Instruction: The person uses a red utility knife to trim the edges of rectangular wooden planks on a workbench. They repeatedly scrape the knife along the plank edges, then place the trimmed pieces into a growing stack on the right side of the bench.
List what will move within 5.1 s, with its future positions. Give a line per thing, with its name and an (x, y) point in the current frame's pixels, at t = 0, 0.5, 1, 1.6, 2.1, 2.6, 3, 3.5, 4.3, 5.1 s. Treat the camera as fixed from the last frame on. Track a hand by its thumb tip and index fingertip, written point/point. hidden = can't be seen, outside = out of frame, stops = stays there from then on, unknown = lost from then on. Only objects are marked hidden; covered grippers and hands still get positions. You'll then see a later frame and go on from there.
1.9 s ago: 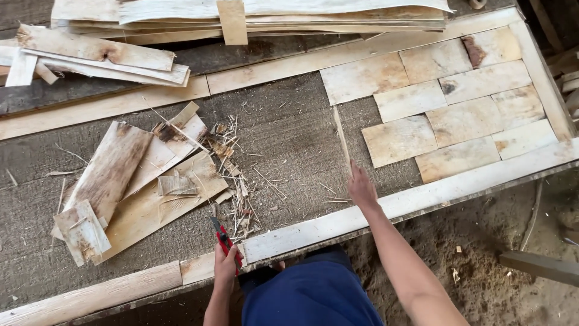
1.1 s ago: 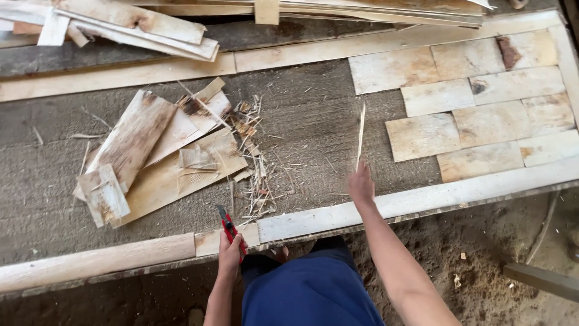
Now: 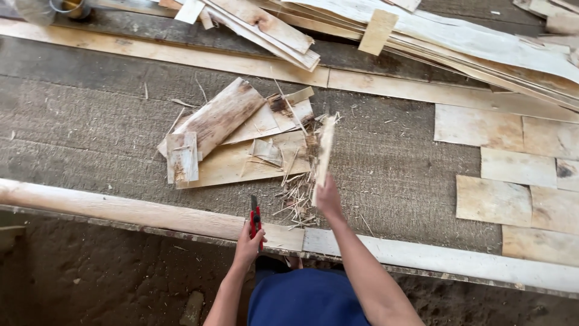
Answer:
red utility knife: (255, 220) (286, 191) (333, 191) (338, 189) (342, 188) (341, 186) (342, 188) (343, 189) stops
pale yellow veneer plank with ragged end: (244, 161) (244, 161) (244, 161) (244, 161) (244, 161) (244, 161) (244, 161) (244, 161) (244, 161) (243, 123)
orange-stained veneer plank: (270, 120) (270, 120) (270, 120) (270, 120) (270, 120) (252, 120) (237, 102) (228, 120) (227, 123) (218, 110)
brown-streaked veneer plank: (217, 120) (217, 120) (217, 120) (217, 120) (210, 116) (212, 110) (200, 96) (205, 93) (192, 107) (192, 107)
small whitish veneer piece: (182, 158) (182, 158) (182, 158) (182, 158) (161, 147) (156, 143) (133, 110) (141, 113) (149, 132) (149, 132)
left hand: (263, 230)/(262, 225) (295, 206)/(289, 198) (266, 187)/(260, 167) (257, 155)/(252, 147) (185, 150)/(180, 119) (225, 138)/(227, 144) (216, 104)/(218, 105) (211, 99)/(214, 100) (248, 156)/(247, 140) (231, 113)/(229, 110)
right hand: (319, 184)/(320, 173) (298, 190)/(299, 193) (323, 185)/(325, 191) (328, 183)/(331, 188) (333, 181)/(335, 185) (331, 181)/(333, 186) (332, 182)/(334, 187) (333, 185)/(335, 190) stops

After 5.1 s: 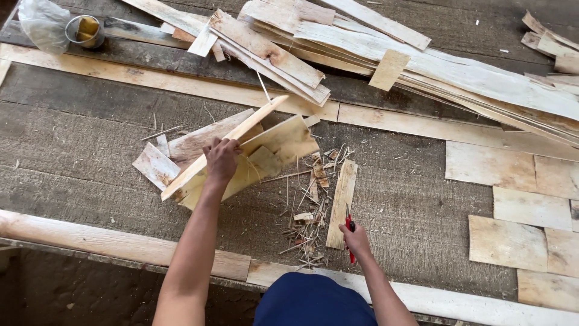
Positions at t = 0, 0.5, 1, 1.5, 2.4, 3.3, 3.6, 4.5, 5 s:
red utility knife: (349, 233) (350, 234) (324, 225) (337, 228) (395, 265) (474, 290) (484, 291) (400, 252) (422, 268)
narrow wooden strip: (342, 203) (342, 203) (342, 203) (342, 203) (342, 203) (342, 203) (342, 203) (278, 211) (369, 206)
pale yellow veneer plank with ragged end: (252, 161) (252, 131) (293, 164) (316, 176) (395, 224) (469, 242) (478, 244) (384, 216) (385, 215)
left hand: (240, 151)/(238, 148) (226, 127)/(227, 125) (264, 152)/(269, 151) (266, 171)/(271, 169) (346, 244)/(355, 244) (354, 239)/(333, 225) (352, 237)/(334, 223) (306, 256)/(281, 244) (392, 244)/(366, 228)
right hand: (340, 227)/(342, 232) (339, 227)/(341, 230) (307, 223)/(312, 218) (319, 227)/(326, 230) (400, 244)/(399, 245) (478, 270)/(476, 274) (488, 270)/(488, 275) (401, 236)/(394, 240) (406, 255)/(405, 260)

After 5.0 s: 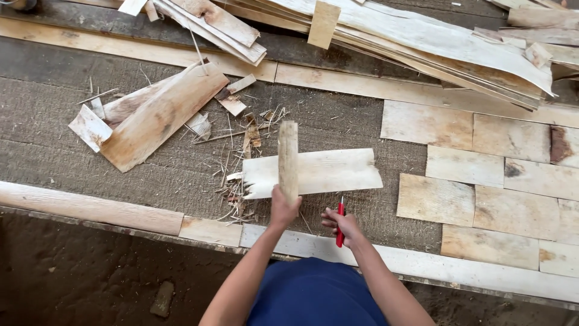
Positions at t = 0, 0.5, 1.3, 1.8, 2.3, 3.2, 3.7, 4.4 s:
red utility knife: (340, 222) (335, 225) (337, 200) (327, 214) (331, 205) (328, 205) (329, 201) (322, 171)
narrow wooden strip: (289, 163) (296, 168) (303, 182) (301, 185) (309, 180) (306, 179) stops
left hand: (304, 197)/(283, 183) (308, 197)/(289, 179) (289, 174)/(287, 171) (298, 183)/(293, 176) (311, 190)/(307, 167) stops
right hand: (325, 210)/(326, 215) (315, 219)/(323, 224) (323, 196)/(322, 194) (310, 212)/(312, 205) (316, 203)/(319, 198) (314, 203)/(317, 203) (318, 201)/(322, 207) (319, 179)/(320, 183)

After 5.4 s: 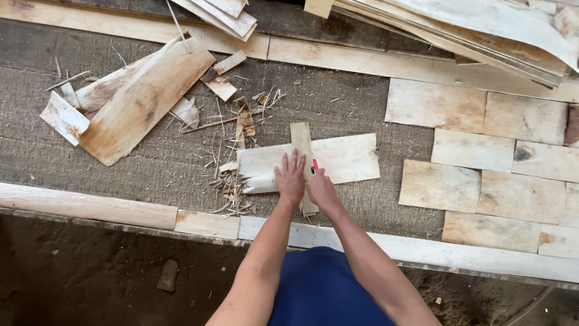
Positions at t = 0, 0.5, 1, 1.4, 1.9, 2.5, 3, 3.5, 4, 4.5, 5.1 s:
red utility knife: (315, 168) (322, 203) (319, 160) (314, 153) (317, 180) (326, 198) (317, 155) (314, 153) (316, 181) (320, 202) (319, 155)
right hand: (306, 182)/(316, 178) (322, 215)/(324, 215) (319, 166)/(320, 170) (313, 160)/(317, 164) (316, 190)/(320, 193) (321, 208)/(324, 211) (313, 159)/(320, 164) (309, 157)/(316, 162) (309, 187)/(318, 191) (315, 208)/(319, 216) (316, 159)/(323, 163)

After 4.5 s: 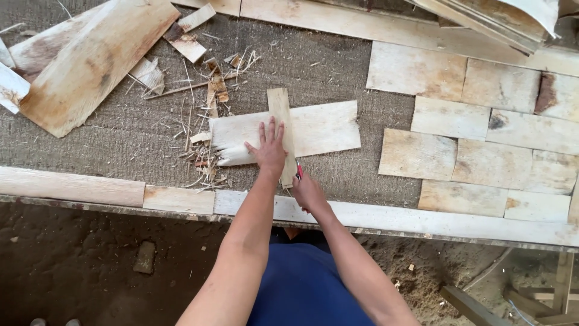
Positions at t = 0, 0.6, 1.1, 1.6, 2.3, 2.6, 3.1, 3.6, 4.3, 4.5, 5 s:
red utility knife: (299, 172) (298, 123) (293, 118) (294, 134) (303, 182) (309, 170) (318, 137) (337, 108) (369, 163) (376, 154) (370, 155)
narrow wooden strip: (283, 137) (283, 137) (283, 137) (283, 137) (283, 137) (284, 138) (275, 117) (241, 75) stops
left hand: (286, 153)/(283, 123) (285, 152)/(282, 123) (285, 153)/(283, 124) (281, 153)/(283, 125) (288, 153)/(282, 123) (287, 151)/(276, 136) (262, 155)/(263, 145) (284, 145)/(280, 118) (285, 145)/(283, 146) (283, 148)/(281, 154) (289, 158)/(288, 137)
right hand: (294, 178)/(298, 186) (294, 127)/(302, 131) (287, 126)/(295, 130) (290, 140)/(297, 144) (294, 188)/(298, 191) (283, 184)/(304, 175) (306, 149)/(311, 152) (330, 119)/(333, 113) (376, 138)/(356, 143) (378, 134)/(364, 141) (357, 149)/(362, 145)

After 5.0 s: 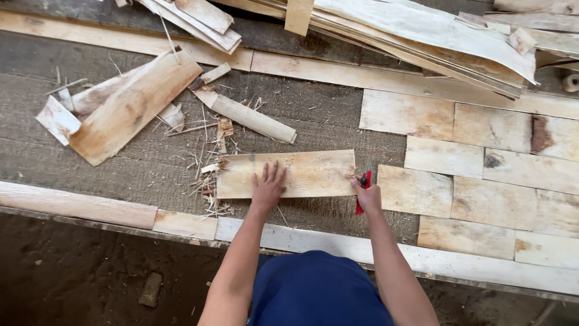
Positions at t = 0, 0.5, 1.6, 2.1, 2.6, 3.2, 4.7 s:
red utility knife: (364, 188) (352, 180) (359, 172) (359, 172) (310, 167) (289, 163) (303, 194)
left hand: (287, 189)/(286, 170) (285, 188)/(286, 168) (269, 172)/(273, 152) (266, 168)/(271, 158) (268, 165)/(271, 167) (271, 160)/(270, 168) (271, 161)/(271, 166)
right hand: (350, 182)/(356, 179) (333, 178)/(338, 178) (347, 176)/(349, 177) (347, 176)/(348, 175) (305, 179)/(311, 176) (286, 172)/(294, 173) (301, 207)/(306, 208)

